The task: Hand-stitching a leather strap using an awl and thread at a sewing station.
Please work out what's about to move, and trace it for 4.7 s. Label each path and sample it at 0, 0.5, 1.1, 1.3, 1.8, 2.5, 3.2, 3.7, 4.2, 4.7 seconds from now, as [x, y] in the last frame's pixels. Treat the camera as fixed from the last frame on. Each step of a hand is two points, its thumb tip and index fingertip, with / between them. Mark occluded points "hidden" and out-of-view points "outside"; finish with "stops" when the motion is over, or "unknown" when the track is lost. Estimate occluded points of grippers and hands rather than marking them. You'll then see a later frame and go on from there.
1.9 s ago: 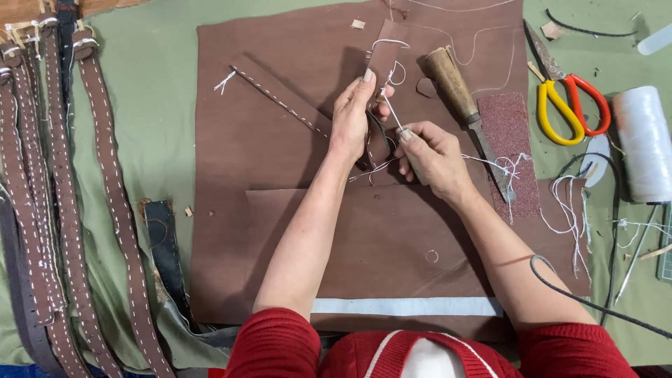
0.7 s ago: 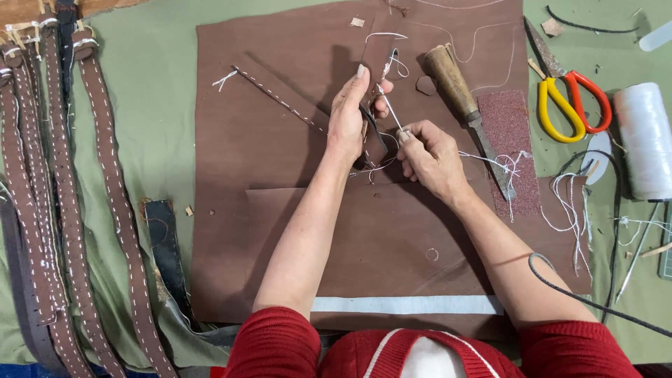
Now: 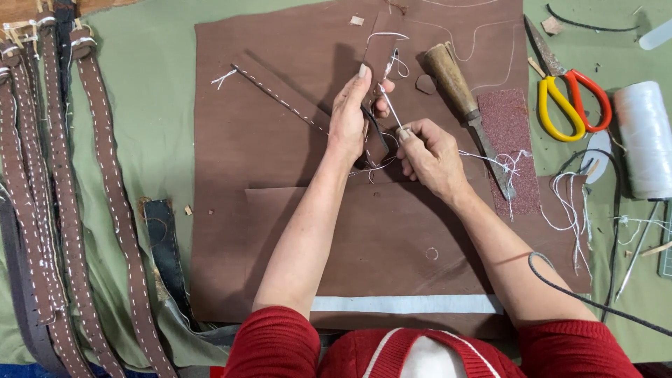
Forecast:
awl with wooden handle: [405, 136] [406, 137] [404, 137] [404, 138] [405, 136] [411, 132] [438, 114] [420, 120] [418, 121] [445, 111]
white stitching thread: [392, 66] [393, 66] [390, 65] [390, 66] [393, 66] [401, 72] [405, 76] [411, 95] [394, 86] [390, 85]
left hand: [367, 68]/[376, 83] [369, 69]/[376, 85] [364, 68]/[378, 82] [365, 68]/[377, 81] [369, 69]/[378, 83] [378, 73]/[389, 88] [367, 69]/[384, 75] [384, 78]/[391, 84] [355, 66]/[362, 82] [360, 67]/[374, 77]
right hand: [404, 132]/[400, 139] [405, 132]/[400, 138] [403, 133]/[400, 140] [401, 134]/[399, 141] [404, 131]/[399, 138] [411, 127]/[404, 131] [440, 109]/[431, 117] [419, 117]/[424, 112] [410, 123]/[419, 121] [425, 114]/[438, 110]

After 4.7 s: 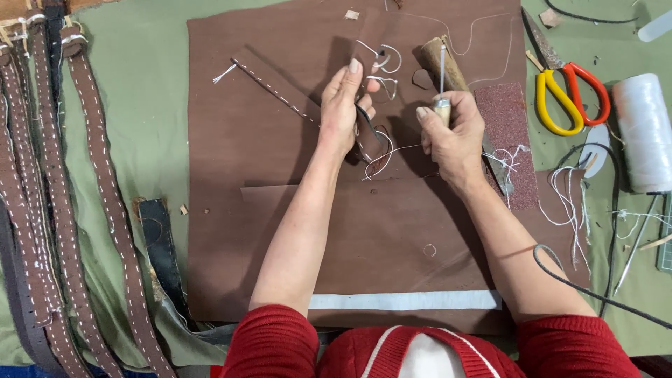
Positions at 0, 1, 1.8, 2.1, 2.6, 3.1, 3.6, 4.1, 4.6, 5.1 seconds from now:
brown leather strap with white stitching: [363, 121] [382, 137] [384, 135] [384, 134] [383, 133] [389, 142] [385, 136] [389, 140] [386, 137] [383, 136]
awl with wooden handle: [442, 106] [425, 116] [446, 111] [448, 108] [449, 109] [434, 129] [444, 124] [450, 127] [445, 120] [452, 114]
white stitching thread: [386, 80] [407, 105] [410, 106] [410, 107] [408, 106] [406, 121] [401, 119] [403, 123] [401, 116] [402, 111]
left hand: [356, 63]/[370, 73] [399, 80]/[407, 89] [398, 79]/[405, 88] [394, 76]/[401, 86] [390, 75]/[399, 88] [407, 86]/[413, 99] [392, 76]/[401, 90] [404, 83]/[411, 95] [395, 76]/[403, 82] [392, 75]/[402, 85]
right hand: [421, 109]/[435, 105] [407, 124]/[421, 109] [421, 118]/[432, 105] [423, 113]/[432, 104] [423, 111]/[433, 104] [411, 137]/[419, 130] [413, 128]/[423, 121] [417, 130]/[425, 124] [416, 125]/[426, 121] [422, 118]/[433, 117]

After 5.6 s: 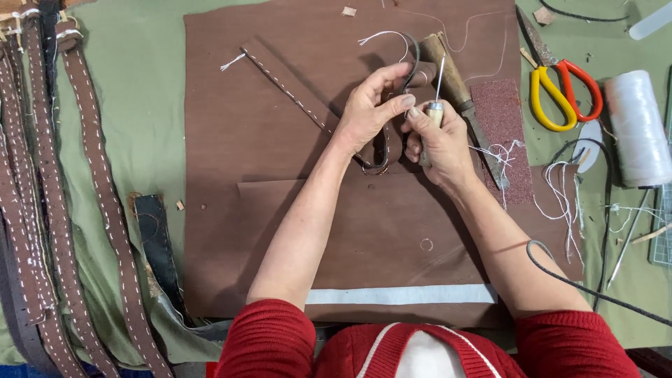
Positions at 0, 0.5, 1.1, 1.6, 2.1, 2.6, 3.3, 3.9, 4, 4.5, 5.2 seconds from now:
awl with wooden handle: [435, 111] [433, 112] [428, 116] [424, 117] [421, 117] [419, 118] [421, 117] [419, 118] stops
left hand: [412, 101]/[408, 68] [404, 91]/[406, 67] [395, 80]/[404, 70] [402, 85]/[405, 76] [406, 85]/[405, 76] [406, 86]/[404, 74] [398, 80]/[407, 77] [387, 72]/[397, 69] [384, 71]/[394, 68] [384, 70]/[392, 69] [397, 76]/[402, 75]
right hand: [410, 111]/[419, 115] [405, 116]/[416, 118] [402, 118]/[413, 119] [397, 120]/[409, 122] [395, 123]/[408, 124] [394, 123]/[407, 123] [395, 121]/[407, 124] [394, 123]/[408, 126] stops

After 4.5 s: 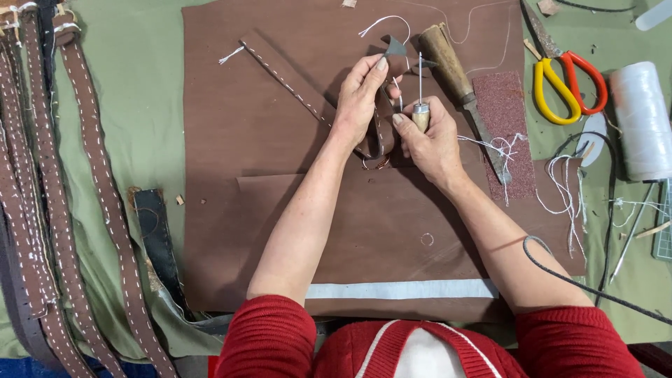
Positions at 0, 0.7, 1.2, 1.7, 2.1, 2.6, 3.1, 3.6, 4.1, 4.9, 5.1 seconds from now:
awl with wooden handle: [421, 111] [418, 113] [430, 107] [432, 108] [438, 105] [433, 109] [431, 109] [429, 110] [426, 110] [435, 109] [441, 110]
left hand: [386, 61]/[395, 60] [399, 67]/[405, 66] [384, 60]/[391, 58] [381, 58]/[392, 59] [382, 57]/[394, 57] [380, 57]/[391, 56] [370, 56]/[376, 53] [391, 64]/[399, 66] [393, 64]/[402, 68] [371, 55]/[380, 54] [368, 53]/[377, 51]
right hand: [395, 116]/[409, 118] [393, 119]/[407, 118] [402, 111]/[415, 112] [406, 109]/[418, 111] [411, 106]/[423, 108] [408, 108]/[418, 109] [405, 109]/[416, 110] [403, 111]/[415, 112] [402, 112]/[413, 113] [412, 109]/[422, 110] [416, 108]/[427, 106]

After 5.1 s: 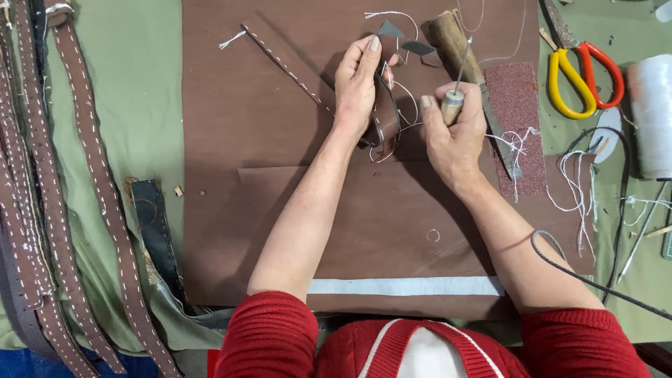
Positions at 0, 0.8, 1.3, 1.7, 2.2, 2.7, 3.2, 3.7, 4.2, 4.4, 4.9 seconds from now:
brown leather strap with white stitching: [383, 109] [386, 109] [382, 118] [344, 93] [377, 97] [391, 111] [397, 115] [364, 100] [454, 36] [501, 60] [491, 82]
awl with wooden handle: [453, 102] [424, 109] [427, 100] [433, 95] [428, 101] [462, 83] [460, 84] [407, 124] [538, 93] [552, 66] [425, 110]
white stitching thread: [402, 88] [404, 88] [417, 88] [371, 59] [395, 61] [432, 77] [425, 78] [382, 59] [449, 16] [425, 32] [410, 56]
left hand: [376, 41]/[385, 39] [380, 41]/[396, 31] [402, 60]/[414, 46] [339, 35]/[346, 29] [379, 49]/[373, 29] [412, 72]/[422, 54] [421, 69]/[421, 72] [354, 22]/[365, 22] [338, 17]/[335, 15] [377, 43]/[369, 53] [382, 63]/[379, 55]
right hand: [425, 100]/[437, 98] [410, 105]/[411, 99] [418, 96]/[412, 96] [425, 91]/[419, 89] [417, 97]/[413, 94] [450, 79]/[441, 81] [443, 81]/[434, 86] [385, 144]/[383, 119] [503, 78]/[523, 72] [526, 67]/[551, 46] [424, 119]/[417, 92]

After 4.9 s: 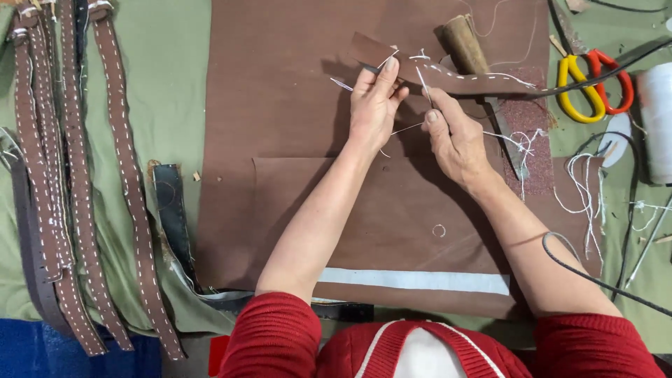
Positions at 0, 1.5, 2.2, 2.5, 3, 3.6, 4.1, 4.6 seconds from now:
brown leather strap with white stitching: [499, 84] [505, 88] [525, 79] [528, 81] [544, 57] [538, 76] [529, 77] [492, 78]
awl with wooden handle: [434, 107] [431, 113] [441, 99] [445, 100] hidden hidden hidden hidden
white stitching thread: [421, 58] [420, 59] [443, 57] [452, 57] [498, 74] [514, 78] [515, 82] [475, 73]
left hand: [394, 64]/[392, 56] [393, 56]/[377, 74] [415, 59]/[429, 65] [421, 62]/[430, 80] [454, 85]/[477, 84] [460, 89]/[475, 110] [466, 82]/[480, 81] [435, 66]/[448, 93]
right hand: [432, 114]/[427, 91] [424, 119]/[424, 101] [432, 107]/[433, 93] [435, 107]/[436, 93] [499, 86]/[494, 64] [494, 77]/[471, 83] [493, 73]/[468, 81] [449, 106]/[441, 99]

